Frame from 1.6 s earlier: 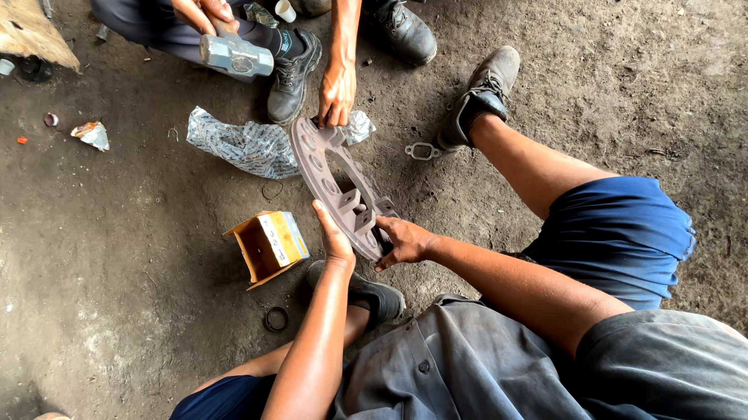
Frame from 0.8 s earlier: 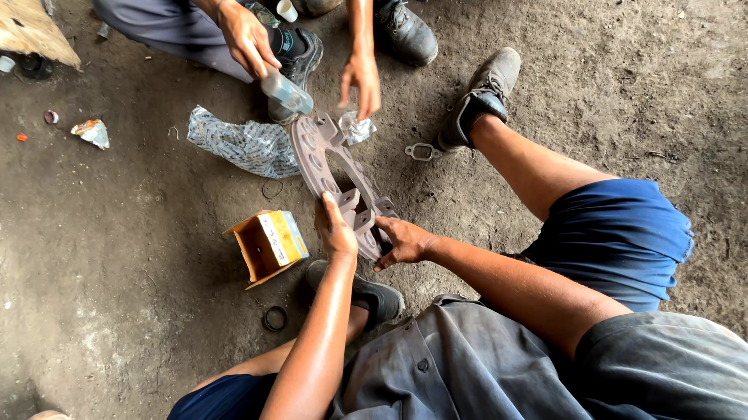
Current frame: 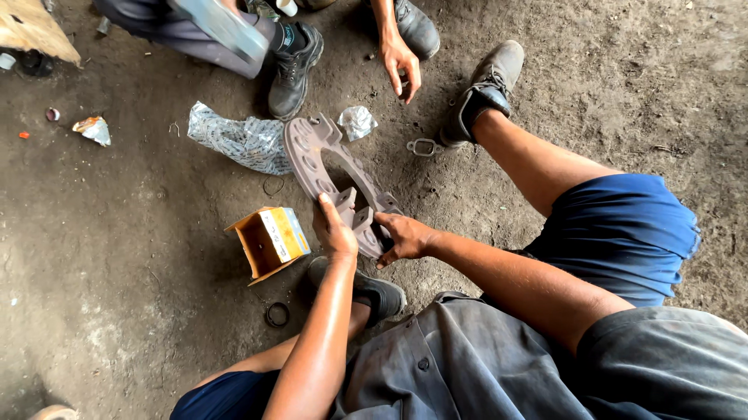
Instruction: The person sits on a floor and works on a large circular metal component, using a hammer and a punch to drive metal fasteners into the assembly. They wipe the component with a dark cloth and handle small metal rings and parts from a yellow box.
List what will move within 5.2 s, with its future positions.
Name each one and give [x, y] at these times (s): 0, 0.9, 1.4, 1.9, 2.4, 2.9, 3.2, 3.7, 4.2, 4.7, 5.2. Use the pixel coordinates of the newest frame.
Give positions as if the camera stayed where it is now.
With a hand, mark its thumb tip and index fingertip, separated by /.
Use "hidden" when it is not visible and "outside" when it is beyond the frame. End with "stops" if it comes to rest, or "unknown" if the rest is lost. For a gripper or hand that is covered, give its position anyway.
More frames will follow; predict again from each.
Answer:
large circular cast-metal pressure plate: [338, 184] [339, 187] [339, 186] [339, 186] [339, 186] [340, 184] [338, 186] [337, 187] [330, 196] [332, 196] [364, 229]
left hand: [322, 196]/[324, 189] [324, 195]/[332, 191] [324, 195]/[330, 190] [324, 194]/[334, 190] [325, 195]/[333, 189] [326, 191]/[335, 185] [323, 190]/[330, 184] [320, 194]/[329, 186] [306, 206]/[304, 198] [307, 214]/[307, 205] [297, 192]/[322, 188]
right hand: [380, 269]/[368, 222] [380, 270]/[372, 222] [380, 271]/[372, 224] [380, 271]/[373, 224] [380, 270]/[372, 225] [380, 268]/[368, 220] [377, 268]/[369, 221] [379, 269]/[371, 224] [379, 271]/[366, 224] [380, 274]/[369, 227] [364, 273]/[373, 240]

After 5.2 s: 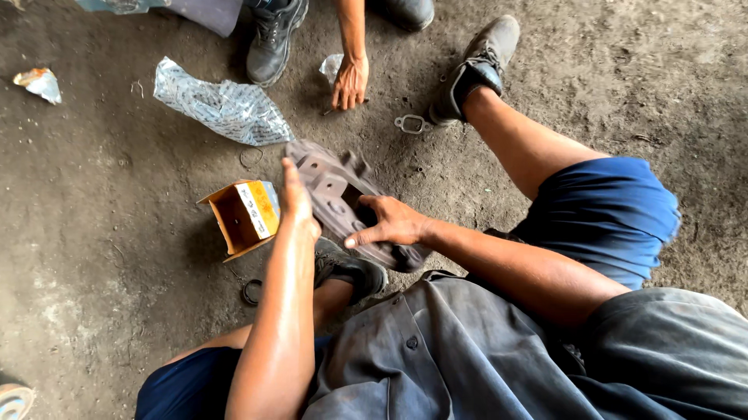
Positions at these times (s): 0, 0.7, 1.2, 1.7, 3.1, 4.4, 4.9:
large circular cast-metal pressure plate: [351, 203] [351, 207] [331, 171] [346, 157] [328, 149] [323, 155] [333, 160]
left hand: [281, 160]/[307, 158] [339, 230]/[361, 226] [333, 192]/[351, 199] [301, 149]/[331, 149] [314, 134]/[276, 116] [308, 136]/[267, 116] [318, 137]/[277, 123]
right hand: [351, 247]/[359, 215] [336, 236]/[355, 209] [358, 188]/[368, 209] [366, 162]/[351, 177] [352, 190]/[345, 178] [530, 56]/[538, 50] [381, 166]/[384, 140]

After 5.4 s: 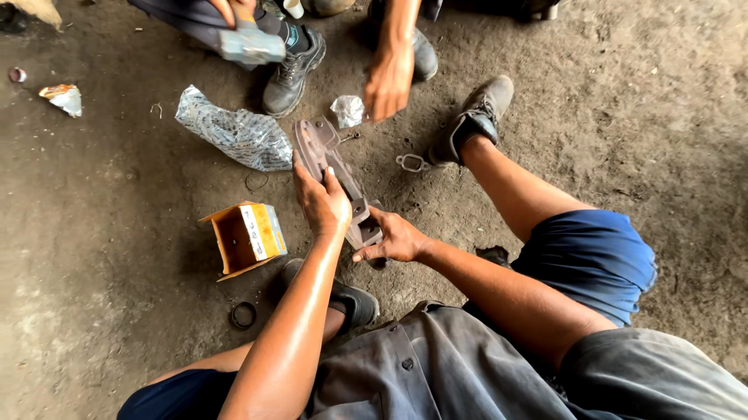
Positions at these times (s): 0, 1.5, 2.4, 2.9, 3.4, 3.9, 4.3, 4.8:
left hand: [329, 170]/[293, 150] [319, 181]/[281, 163] [322, 180]/[285, 162] [325, 178]/[285, 159] stops

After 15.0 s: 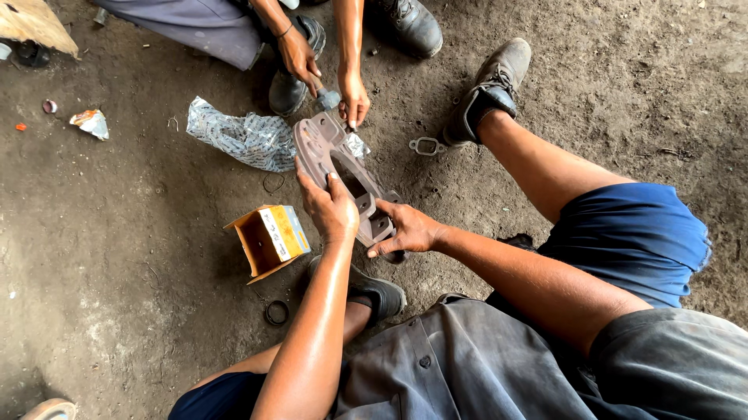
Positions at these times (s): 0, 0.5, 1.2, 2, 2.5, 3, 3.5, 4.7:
left hand: [332, 174]/[294, 157] [333, 175]/[294, 156] [332, 175]/[294, 157] [332, 174]/[293, 157] [331, 175]/[293, 158] [332, 175]/[293, 157] [333, 176]/[295, 159] [334, 172]/[309, 158]
right hand: [373, 259]/[362, 205] [373, 259]/[361, 205] [372, 260]/[360, 206] [371, 259]/[360, 206] [372, 259]/[360, 208] [372, 260]/[360, 206] [372, 261]/[361, 208] [387, 282]/[371, 243]

